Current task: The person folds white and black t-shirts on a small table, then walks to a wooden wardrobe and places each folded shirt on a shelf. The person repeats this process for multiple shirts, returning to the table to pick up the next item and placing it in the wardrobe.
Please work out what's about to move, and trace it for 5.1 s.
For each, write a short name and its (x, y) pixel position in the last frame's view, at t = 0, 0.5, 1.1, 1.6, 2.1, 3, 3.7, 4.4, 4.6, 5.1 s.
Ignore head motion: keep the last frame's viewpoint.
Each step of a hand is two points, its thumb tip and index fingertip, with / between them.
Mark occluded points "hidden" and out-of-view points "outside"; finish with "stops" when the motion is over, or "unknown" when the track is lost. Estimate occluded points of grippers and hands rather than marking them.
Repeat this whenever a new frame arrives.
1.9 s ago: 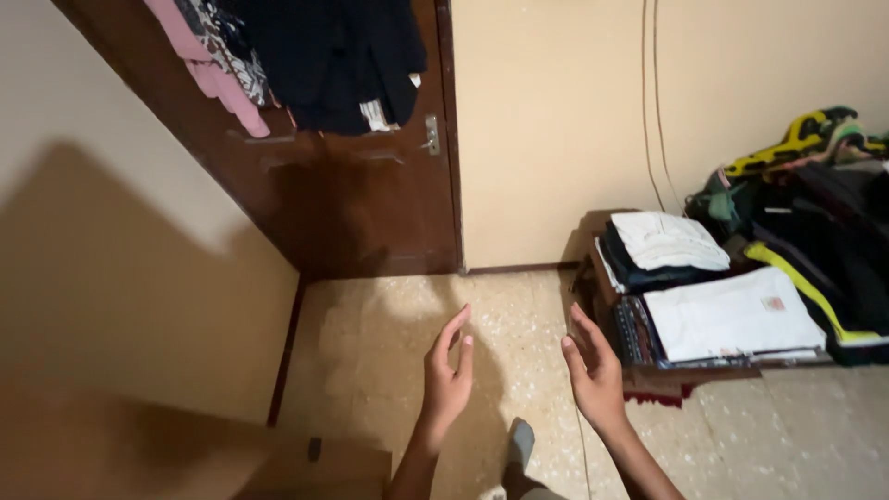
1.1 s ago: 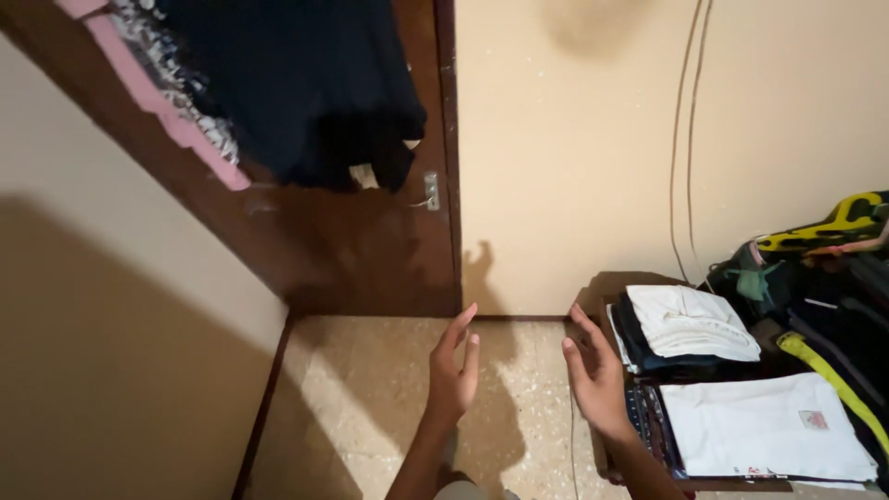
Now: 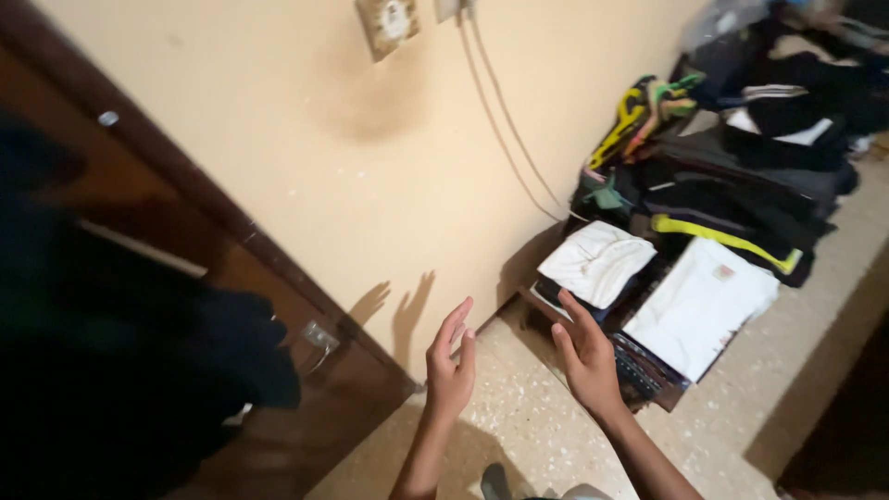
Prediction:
left hand: (469, 333)/(469, 303) (556, 326)/(562, 298) (675, 354)/(689, 324) (710, 346)/(734, 322) (683, 318)/(708, 298) (687, 307)/(706, 291) (670, 315)/(680, 305) (650, 315)/(650, 306) (647, 317)/(643, 308) (648, 313)/(641, 313)
right hand: (560, 330)/(562, 297) (647, 349)/(658, 318) (770, 403)/(794, 374) (797, 410)/(824, 389) (756, 384)/(788, 368) (762, 358)/(787, 343) (719, 344)/(730, 336) (706, 351)/(720, 347) (703, 353)/(721, 355) (698, 361)/(706, 373)

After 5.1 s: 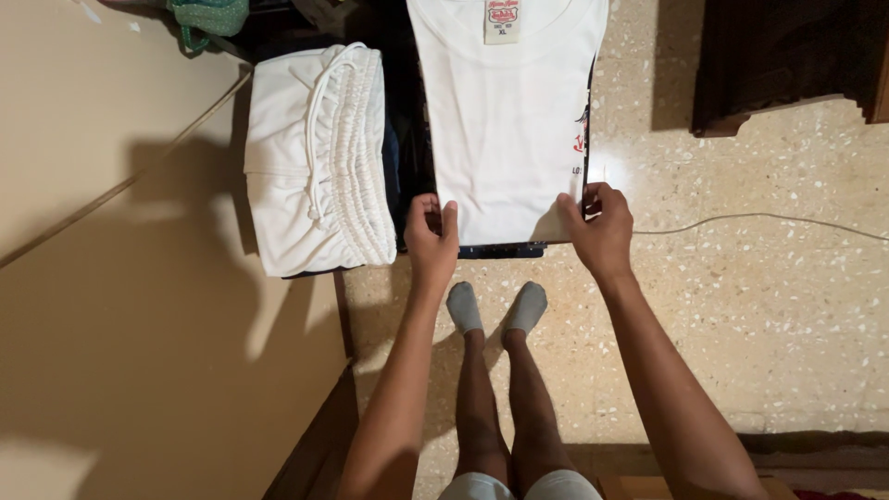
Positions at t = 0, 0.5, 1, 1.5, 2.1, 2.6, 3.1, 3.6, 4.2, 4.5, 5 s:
folded white t-shirt: (507, 108) (506, 111) (504, 115) (505, 117) (509, 117) (506, 118) (505, 119) (505, 119) (502, 95) (512, 75) (637, 19)
left hand: (449, 202)/(442, 204) (470, 215)/(458, 208) (466, 219)/(456, 203) (485, 221)/(466, 201) (493, 222)/(477, 194) (496, 220)/(474, 179) (495, 218)/(479, 177) (497, 216)/(483, 175) (499, 208)/(489, 160) (511, 211)/(503, 150) (620, 375)/(647, 232)
right hand: (563, 197)/(582, 196) (565, 206)/(589, 203) (561, 215)/(578, 211) (567, 207)/(551, 199) (543, 210)/(564, 179) (528, 209)/(542, 169) (525, 208)/(532, 169) (526, 209)/(532, 170) (538, 207)/(540, 160) (554, 212)/(557, 153) (691, 334)/(733, 235)

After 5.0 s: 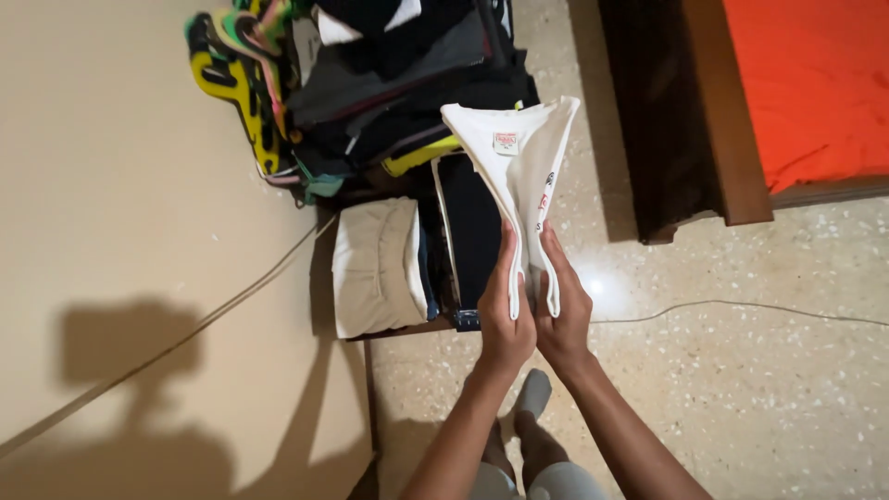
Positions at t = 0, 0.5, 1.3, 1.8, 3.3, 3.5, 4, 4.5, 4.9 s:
folded white t-shirt: (521, 187) (573, 220) (760, 290) outside hidden hidden hidden hidden hidden
left hand: (518, 270)/(512, 229) (557, 359)/(557, 298) (684, 455)/(716, 387) outside outside outside outside unknown
right hand: (547, 271)/(543, 235) (595, 356)/(597, 301) (709, 450)/(755, 389) outside outside outside outside outside unknown

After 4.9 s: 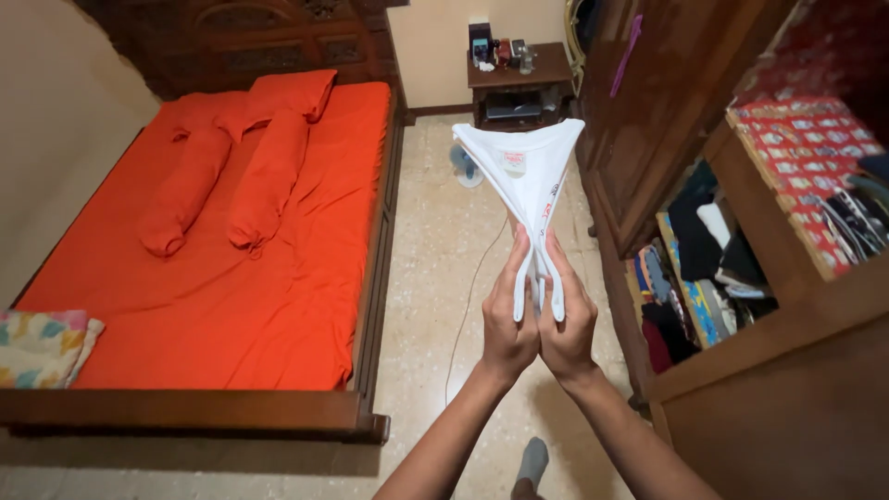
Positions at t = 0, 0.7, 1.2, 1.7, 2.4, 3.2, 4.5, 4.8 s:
folded white t-shirt: (528, 200) (547, 84) (534, 35) (544, 12) outside outside outside outside
left hand: (526, 278)/(525, 235) (544, 146)/(544, 111) (523, 90)/(526, 58) (529, 65)/(534, 36) (608, 35)/(621, 8) (660, 23)/outside (726, 64)/(765, 37) (772, 12)/outside
right hand: (550, 274)/(548, 240) (565, 148)/(563, 121) (545, 93)/(545, 68) (550, 70)/(553, 45) (630, 48)/(639, 24) (671, 33)/(699, 15) (726, 52)/(768, 38) (784, 23)/(833, 2)

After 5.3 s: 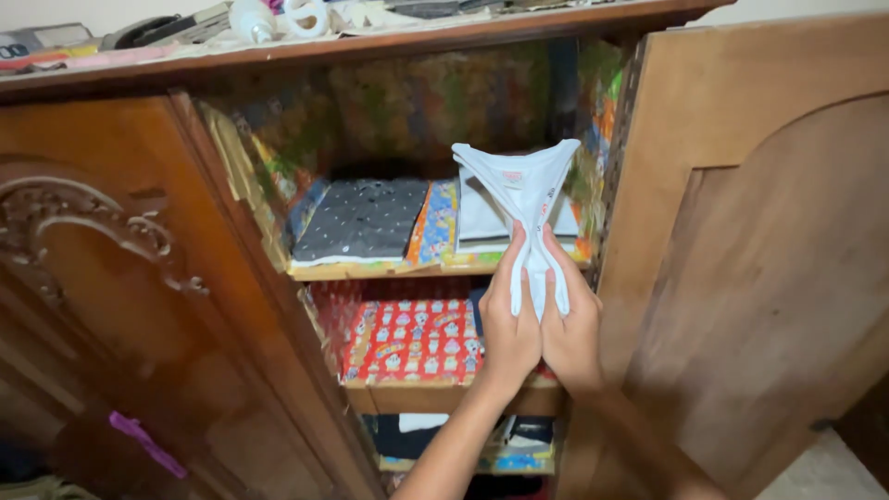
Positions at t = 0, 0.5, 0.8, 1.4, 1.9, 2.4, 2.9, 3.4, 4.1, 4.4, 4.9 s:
folded white t-shirt: (524, 208) (509, 147) (501, 131) (501, 152) (501, 177) (506, 175) (504, 188) (504, 194) stops
left hand: (516, 272)/(516, 232) (504, 198)/(505, 166) (495, 177)/(498, 149) (492, 180)/(488, 154) (463, 207)/(451, 192) (464, 218)/(460, 192) (469, 182)/(458, 187) (471, 167)/(464, 173) (463, 169)/(457, 174) (463, 171)/(451, 181) (463, 176)/(453, 190)
right hand: (550, 271)/(546, 237) (527, 202)/(526, 172) (517, 181)/(516, 153) (520, 181)/(519, 157) (539, 194)/(552, 173) (561, 212)/(565, 180) (525, 212)/(530, 203) (502, 187)/(505, 182) stops

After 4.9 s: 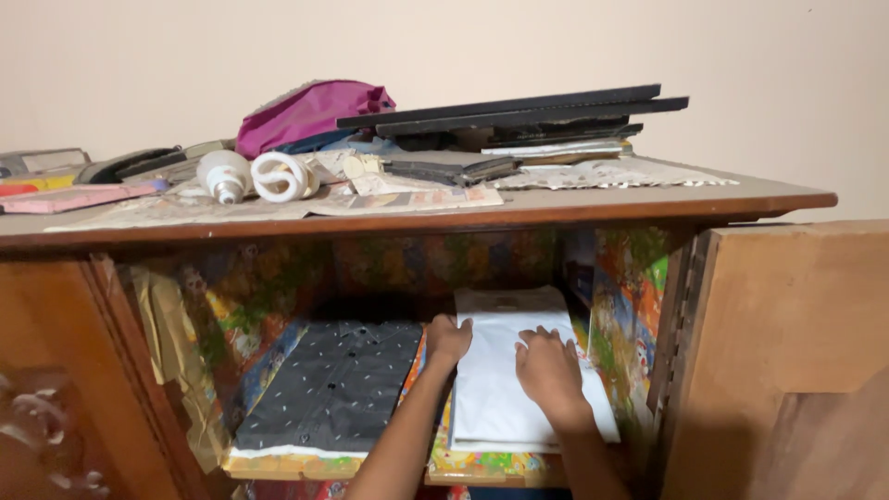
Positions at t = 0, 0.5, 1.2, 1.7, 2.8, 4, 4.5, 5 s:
folded white t-shirt: (521, 360) (519, 363) (537, 372) stops
left hand: (470, 320)/(458, 336) (513, 389)/(515, 356) (502, 394)/(498, 366) (499, 438)/(508, 414) outside outside outside outside
right hand: (522, 346)/(522, 336) (523, 391)/(517, 365) (530, 388)/(537, 364) (547, 416)/(552, 381) outside outside outside outside

